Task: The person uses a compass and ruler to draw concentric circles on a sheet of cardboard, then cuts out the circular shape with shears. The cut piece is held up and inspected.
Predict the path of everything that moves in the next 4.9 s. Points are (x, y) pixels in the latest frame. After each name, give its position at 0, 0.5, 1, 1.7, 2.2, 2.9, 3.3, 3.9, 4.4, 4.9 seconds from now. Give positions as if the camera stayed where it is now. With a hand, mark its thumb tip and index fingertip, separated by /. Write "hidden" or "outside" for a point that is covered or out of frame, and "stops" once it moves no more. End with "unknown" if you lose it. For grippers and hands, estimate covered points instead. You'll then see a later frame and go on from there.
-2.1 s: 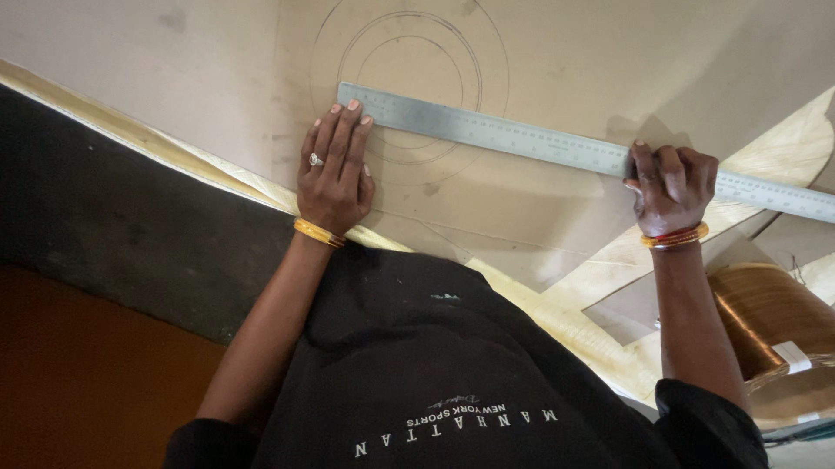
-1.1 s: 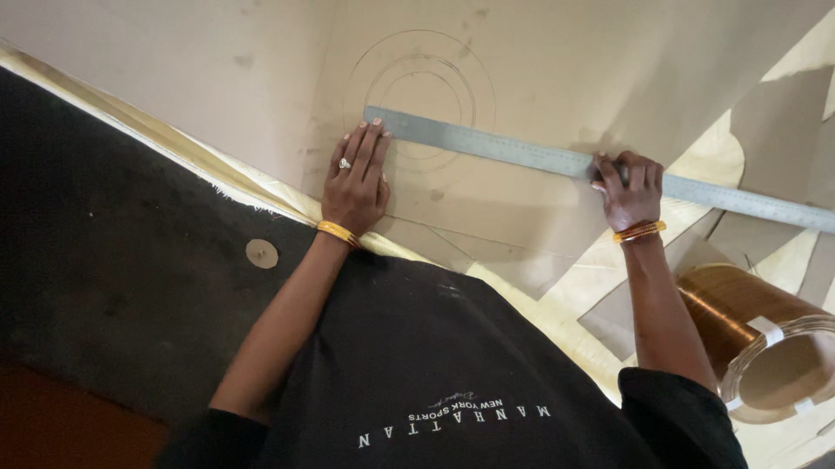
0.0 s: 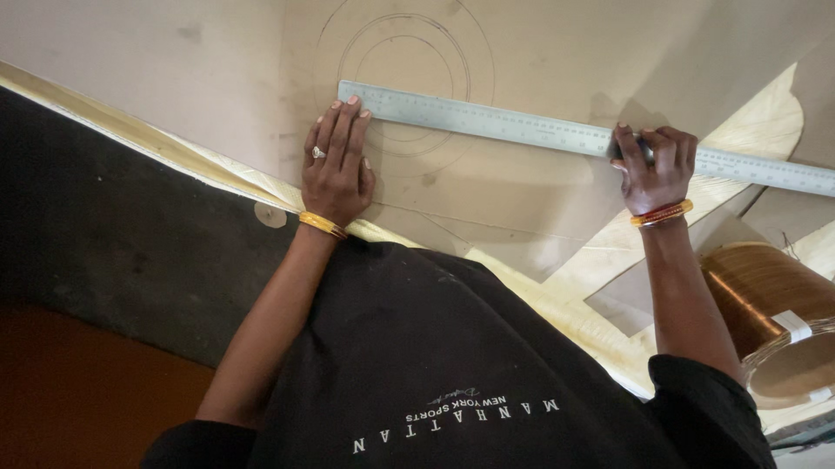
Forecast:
long steel ruler: (594, 141) (592, 140) (584, 137) (579, 137) (581, 137) (581, 136) (582, 136) (587, 139) (669, 93) (769, 16)
cardboard sheet with drawn circles: (515, 78) (515, 78) (515, 78) (515, 78) (515, 78) (515, 78) (515, 78) (515, 78) (515, 78) outside
left hand: (361, 159)/(362, 111) (361, 161)/(362, 112) (361, 164)/(360, 115) (358, 164)/(358, 116) (356, 165)/(357, 118) (357, 167)/(356, 119) (356, 167)/(356, 120) (356, 165)/(354, 117) (313, 155)/(283, 97) (287, 120)/(245, 62)
right hand: (607, 155)/(622, 130) (610, 154)/(622, 126) (611, 149)/(624, 123) (606, 149)/(619, 123) (608, 151)/(618, 121) (608, 145)/(620, 118) (606, 148)/(618, 120) (607, 143)/(617, 118) (633, 97)/(642, 62) (406, 187)/(426, 135)

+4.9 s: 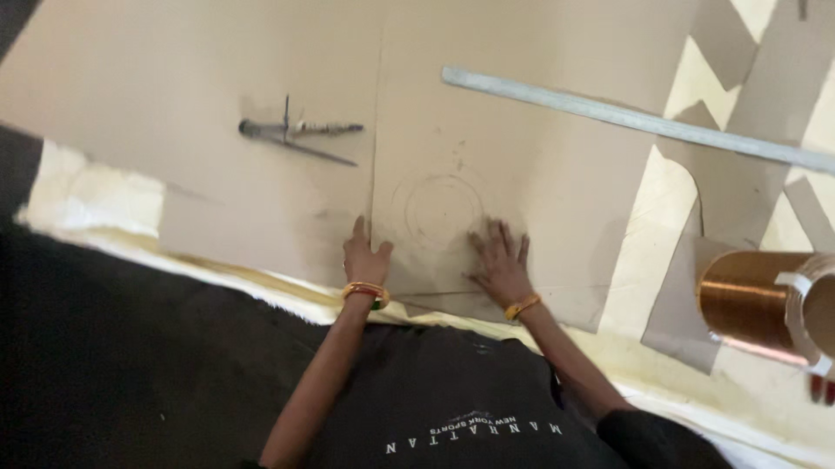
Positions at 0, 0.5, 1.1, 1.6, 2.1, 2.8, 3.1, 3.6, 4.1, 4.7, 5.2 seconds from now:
cardboard sheet with drawn circles: (502, 124) (473, 118) (513, 75) outside (776, 56) (701, 185) (671, 186) (668, 203) (669, 214) (687, 236) (692, 227)
brass-handled scissors: hidden hidden (790, 393) (790, 393) (790, 393) (738, 312) (770, 365) (786, 376) outside outside (833, 209)
left hand: (388, 243)/(360, 218) (378, 223)/(382, 215) (350, 224)/(361, 218) (506, 205)/(512, 181) (717, 336)/(705, 296) (734, 378)/(725, 366) (721, 384)/(712, 372) (694, 371)/(674, 356) (691, 363)/(670, 350) (709, 364)/(688, 354) (684, 347)/(679, 339)
right hand: (470, 268)/(475, 230) (475, 265)/(484, 241) (456, 320)/(460, 304) (769, 422)/(792, 415) outside (821, 358)/outside (825, 369)/(823, 342) outside/(814, 378) outside outside/(832, 292) (811, 253)/(798, 272)

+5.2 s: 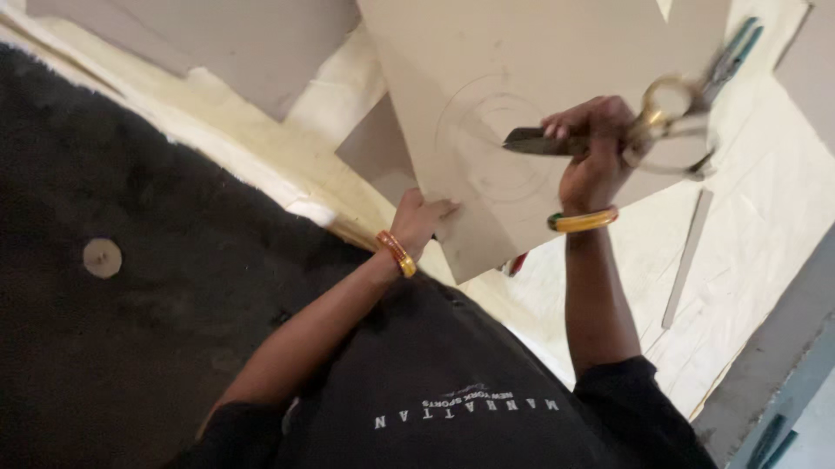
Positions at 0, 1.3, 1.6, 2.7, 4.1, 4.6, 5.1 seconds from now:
cardboard sheet with drawn circles: (522, 85) (525, 86) (528, 88) (521, 56) outside outside outside
brass-handled scissors: (613, 134) (572, 181) (513, 235) (586, 310) (661, 332) (640, 339) (646, 346)
left hand: (458, 201)/(457, 194) (504, 216)/(483, 118) (499, 220)/(481, 121) (423, 154)/(406, 85) (484, 126)/(486, 49) (464, 68)/outside (450, 87)/(435, 59)
right hand: (619, 106)/(594, 129) (569, 173)/(566, 153) (509, 268)/(490, 254) (547, 309)/(553, 284) (571, 286)/(595, 285) (577, 293)/(589, 295) (518, 282)/(512, 282)

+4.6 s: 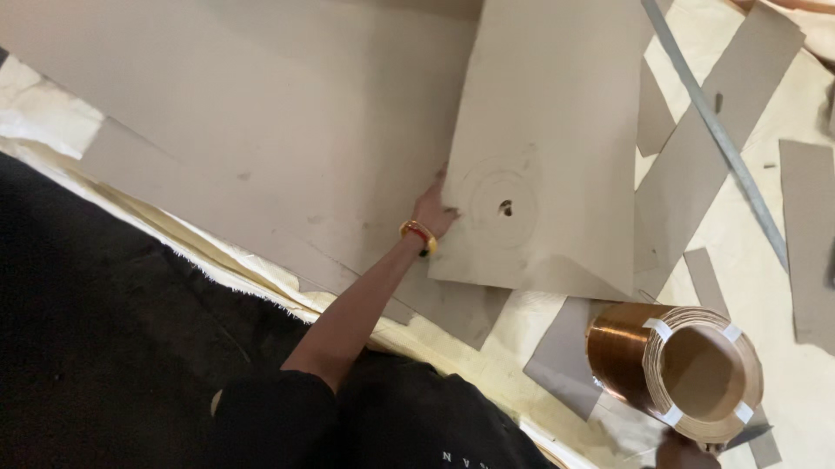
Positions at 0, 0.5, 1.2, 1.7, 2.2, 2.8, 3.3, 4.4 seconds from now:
cardboard sheet with drawn circles: (548, 137) (538, 152) (518, 206) (507, 210) (509, 210) (503, 206) (492, 210) (499, 211)
brass-handled scissors: (728, 443) (704, 439) stops
red-handled metal snips: hidden (555, 376) (506, 352) (510, 349) (515, 333) (524, 320) (515, 315) (524, 304)
left hand: (457, 216)/(442, 170) (455, 232)/(441, 217) (437, 257)/(422, 243) (428, 265)/(405, 236) (430, 272)/(415, 247) (432, 278)/(411, 252) (428, 283)/(414, 259) (427, 289)/(412, 264)
right hand: (644, 402)/(660, 403) (560, 388)/(555, 389) (494, 377)/(487, 369) (499, 355)/(499, 369) (505, 343)/(501, 352) (512, 331)/(507, 343) (509, 333)/(504, 337) (514, 323)/(509, 325)

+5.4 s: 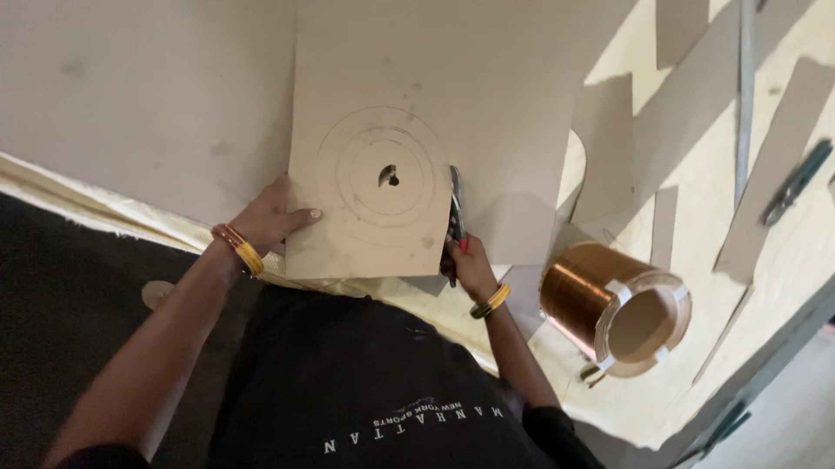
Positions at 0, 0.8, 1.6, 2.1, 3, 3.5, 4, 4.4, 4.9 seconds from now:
cardboard sheet with drawn circles: (437, 104) (436, 73) (414, 50) (420, 41) (403, 32) (411, 26) (419, 30) (427, 25) (441, 25)
red-handled metal snips: (455, 219) (424, 203) (412, 183) (413, 171) (409, 162) (410, 152) (413, 150) (417, 135) (424, 128)
left hand: (324, 211)/(312, 175) (314, 256)/(303, 225) (346, 222)/(341, 217) (344, 229)/(340, 222) (330, 244)/(331, 238) (334, 247)/(334, 242) (335, 249)/(335, 240) (338, 250)/(341, 240) (344, 252)/(348, 241)
right hand: (445, 233)/(443, 248) (413, 221)/(411, 235) (407, 203)/(411, 220) (410, 195)/(412, 211) (412, 186)/(418, 200) (415, 175)/(421, 184) (413, 174)/(411, 176) (422, 161)/(425, 164) (428, 155)/(433, 155)

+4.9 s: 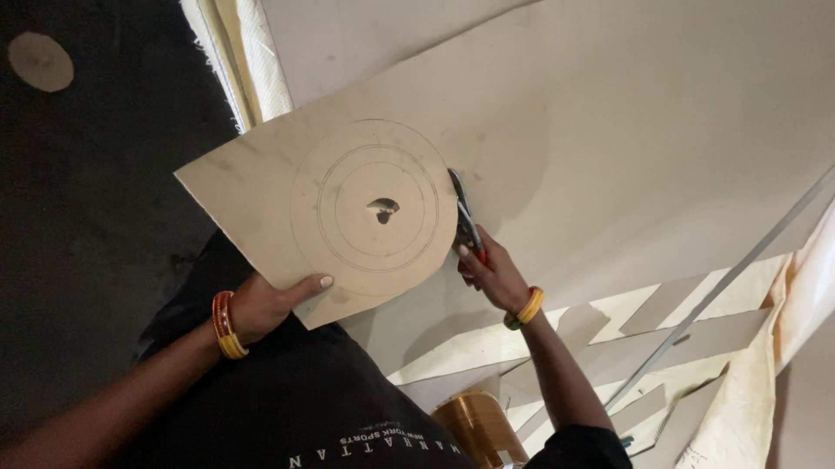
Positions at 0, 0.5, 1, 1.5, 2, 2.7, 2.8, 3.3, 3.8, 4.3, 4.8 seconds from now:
cardboard sheet with drawn circles: (541, 169) (542, 171) (542, 174) (548, 185) (552, 185) (564, 187) (567, 186) (572, 197) (570, 213) (576, 233) (572, 242)
red-handled metal snips: (466, 221) (472, 219) (473, 221) (484, 220) (493, 211) stops
left hand: (327, 281)/(326, 269) (328, 289)/(326, 273) (328, 296)/(328, 282) (331, 296)/(333, 283) (339, 300)/(342, 286) (344, 306)/(347, 288) (343, 306)/(346, 289) (341, 313)/(347, 300) (342, 318)/(347, 308) (342, 320)/(349, 303) (337, 325)/(348, 303)
right hand: (458, 244)/(455, 244) (472, 244)/(471, 244) (469, 247)/(463, 247) (482, 244)/(480, 242) (494, 237)/(496, 231) (505, 232)/(508, 219) (505, 230)/(508, 219) (510, 233)/(508, 213) (518, 233)/(518, 211) (528, 231)/(518, 206) (522, 232)/(514, 205)

